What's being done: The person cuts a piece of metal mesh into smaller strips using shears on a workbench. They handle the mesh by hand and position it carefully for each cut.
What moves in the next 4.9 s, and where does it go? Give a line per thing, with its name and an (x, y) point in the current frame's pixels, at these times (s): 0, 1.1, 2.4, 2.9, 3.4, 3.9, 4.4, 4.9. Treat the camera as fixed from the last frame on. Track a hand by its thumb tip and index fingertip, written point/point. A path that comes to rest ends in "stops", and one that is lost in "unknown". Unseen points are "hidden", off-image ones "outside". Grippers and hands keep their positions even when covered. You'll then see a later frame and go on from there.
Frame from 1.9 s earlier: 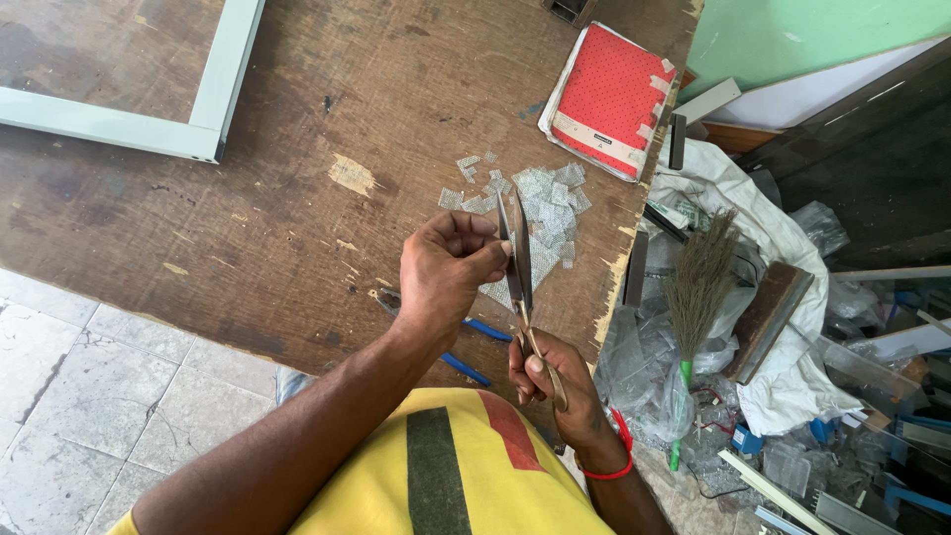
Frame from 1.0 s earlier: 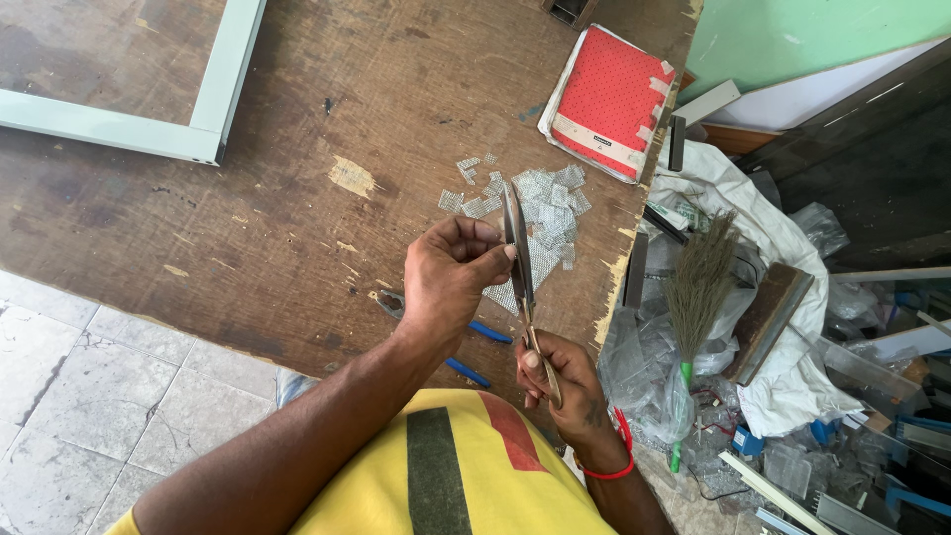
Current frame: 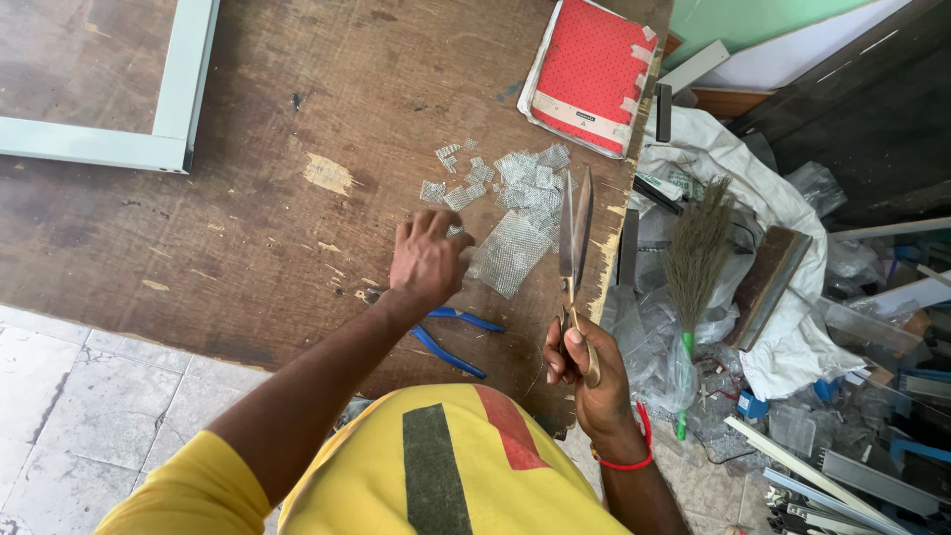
large metal shears: (572, 282) (511, 294) (516, 288) (516, 294) (505, 292) (503, 290) (504, 286) (512, 285)
left hand: (464, 262)/(467, 241) (488, 241)/(477, 241) (483, 241)/(479, 243) (468, 225)/(462, 209) (476, 230)/(472, 218) (478, 235)/(474, 222) (479, 236)/(475, 226) (473, 233)/(468, 222)
right hand: (575, 330)/(550, 343) (526, 344)/(500, 351) (519, 344)/(508, 358) (528, 345)/(503, 357) (519, 346)/(496, 353) (516, 341)/(495, 351) stops

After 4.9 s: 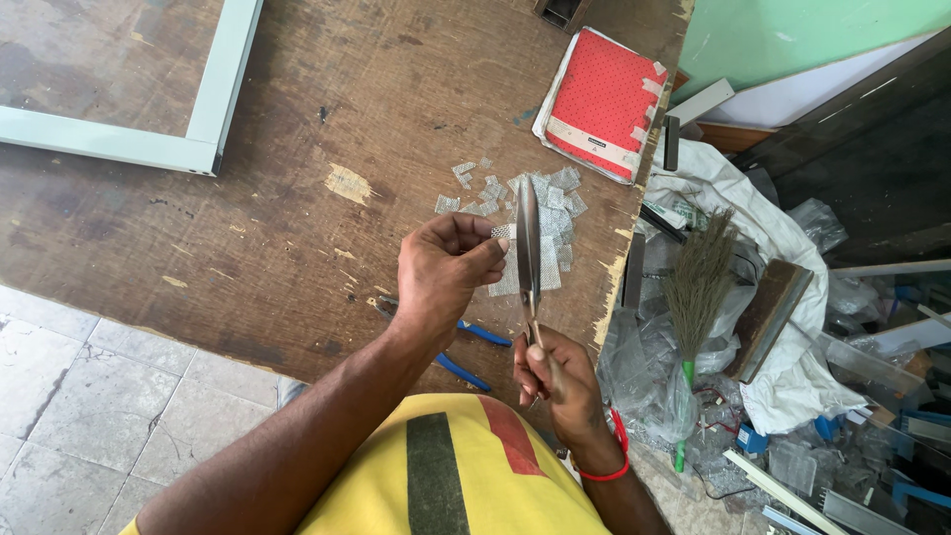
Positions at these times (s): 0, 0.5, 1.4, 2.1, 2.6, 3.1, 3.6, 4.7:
left hand: (498, 243)/(493, 233) (493, 242)/(492, 226) (501, 252)/(501, 234) (496, 242)/(495, 223) (492, 246)/(496, 224) (488, 245)/(491, 231) (490, 247)/(492, 234) (496, 260)/(462, 222)

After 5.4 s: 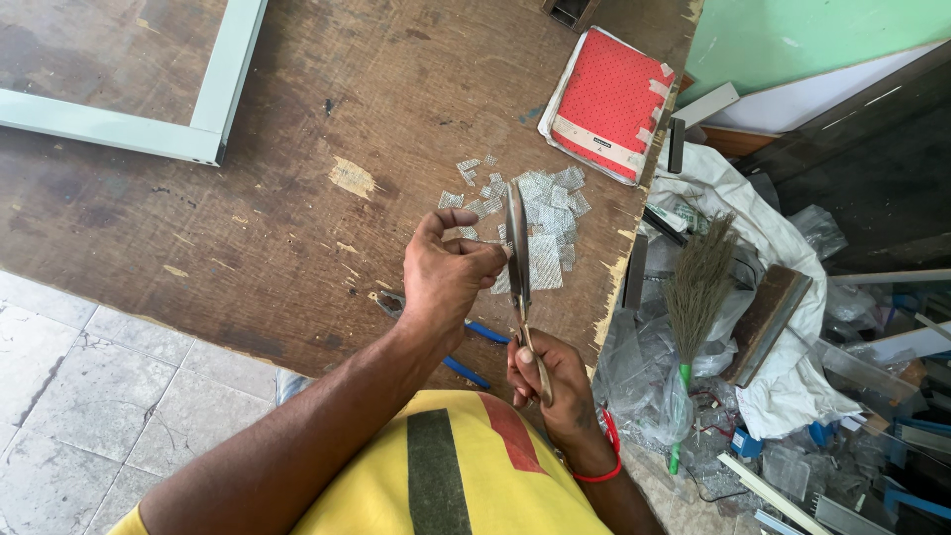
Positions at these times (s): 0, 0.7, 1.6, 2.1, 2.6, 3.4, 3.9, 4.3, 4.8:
large metal shears: (522, 297) (533, 297) (523, 301) (518, 304) (513, 303) (549, 292) (542, 297) (543, 297) (576, 292)
left hand: (499, 254)/(474, 220) (493, 246)/(486, 223) (494, 239)/(480, 217) (491, 243)/(463, 210) (490, 245)/(454, 214) (487, 241)/(473, 221) (484, 238)/(465, 216) (473, 230)/(465, 209) (468, 270)/(484, 229)
right hand: (524, 347)/(510, 364) (541, 348)/(518, 363) (531, 357)/(512, 368) (529, 361)/(510, 372) (520, 357)/(510, 373) (550, 342)/(533, 358) (545, 345)/(528, 362) (545, 345)/(530, 361) (576, 338)/(551, 347)

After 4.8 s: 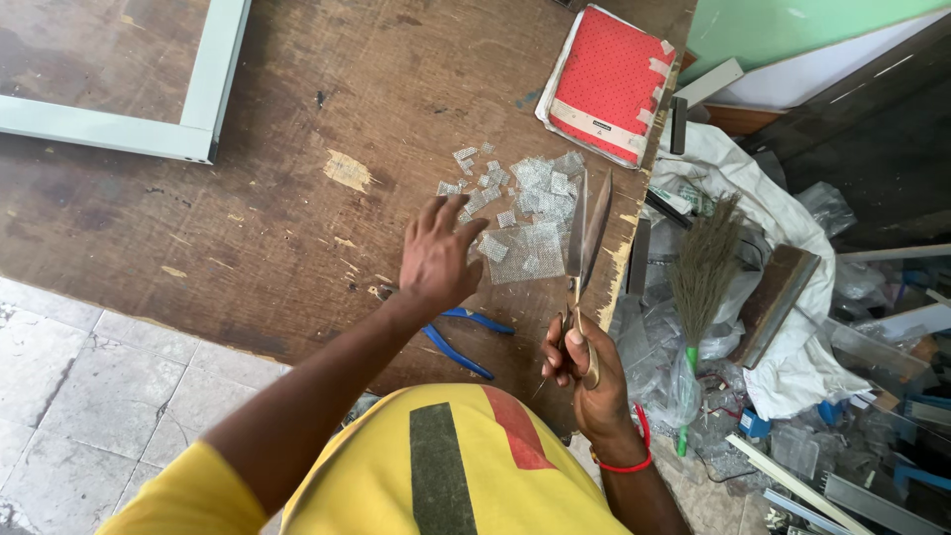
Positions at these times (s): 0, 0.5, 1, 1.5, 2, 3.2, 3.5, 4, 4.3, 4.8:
large metal shears: (576, 282) (579, 281) (533, 297) (524, 297) (525, 292) (524, 291) (532, 298) (527, 299) (522, 296) (519, 293)
small metal mesh piece: (493, 248) (492, 237) (490, 222) (500, 226) (504, 234) (502, 239) (501, 232) (501, 232) (502, 236) (502, 240)
left hand: (467, 262)/(482, 219) (483, 230)/(486, 235) (474, 230)/(475, 213) (491, 231)/(487, 215) (499, 240)/(498, 227) (498, 244)/(493, 227) (494, 236)/(495, 224) (488, 239)/(497, 216) (494, 240)/(494, 226) (497, 243)/(494, 232)
right hand: (577, 329)/(551, 338) (584, 328)/(556, 338) (541, 343)/(516, 354) (533, 345)/(510, 357) (534, 341)/(515, 356) (526, 343)/(519, 362) (542, 348)/(519, 356) (535, 348)/(515, 360) (532, 346)/(512, 358) (529, 342)/(510, 354)

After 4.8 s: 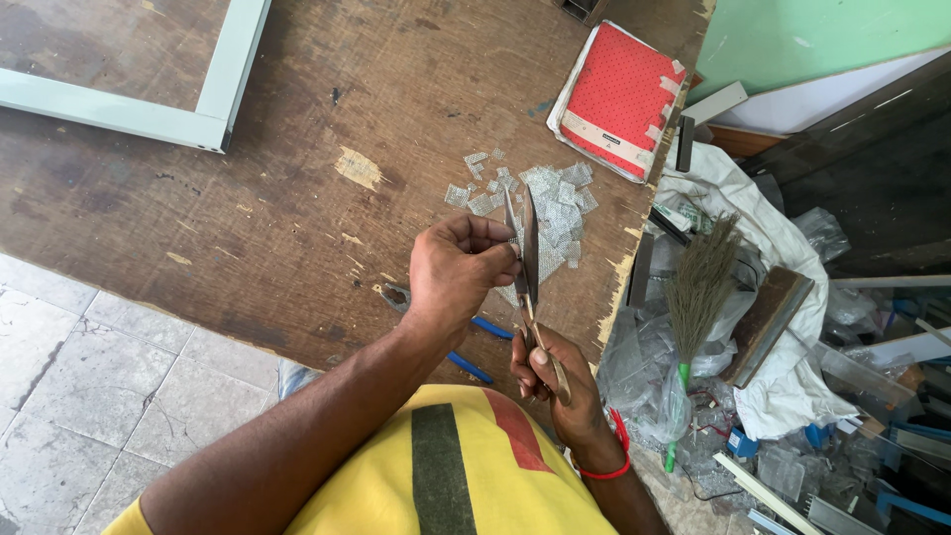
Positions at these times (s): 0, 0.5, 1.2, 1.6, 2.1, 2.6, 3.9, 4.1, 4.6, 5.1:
left hand: (510, 248)/(507, 237) (509, 252)/(507, 238) (511, 251)/(508, 242) (511, 252)/(509, 242) (503, 247)/(506, 232) (505, 242)/(507, 226) (511, 250)/(480, 219) (512, 250)/(481, 219) (508, 246)/(511, 232) (518, 259)/(517, 220)

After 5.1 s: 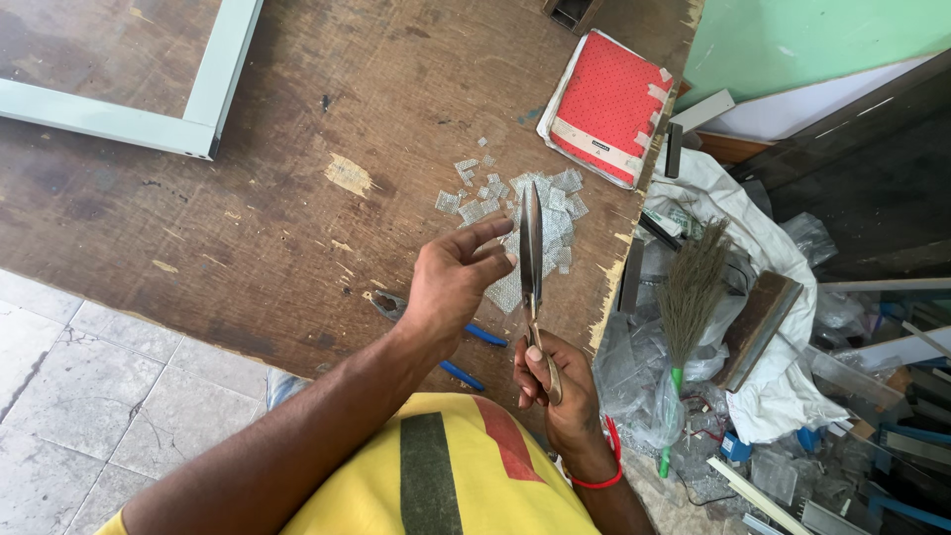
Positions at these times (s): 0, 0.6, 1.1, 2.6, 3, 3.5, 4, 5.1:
large metal shears: (532, 296) (530, 292) (557, 305) (597, 340) (637, 276) (583, 231) (547, 266) (520, 249)
rectangular metal mesh sheet: (517, 275) (517, 275) (517, 275) (497, 209) (533, 218) (504, 217) (473, 157) (533, 164)
left hand: (510, 263)/(509, 224) (545, 303)/(524, 255) (507, 289)/(495, 249) (509, 215)/(511, 214) (511, 216)/(526, 209) (483, 211)/(471, 208) (463, 181)/(471, 164) (507, 191)/(510, 183)
right hand: (534, 347)/(517, 365) (530, 343)/(514, 359) (552, 358)/(528, 355) (574, 382)/(551, 373) (566, 294)/(586, 286) (531, 252)/(553, 250) (526, 294)/(505, 297) (513, 286)/(484, 299)

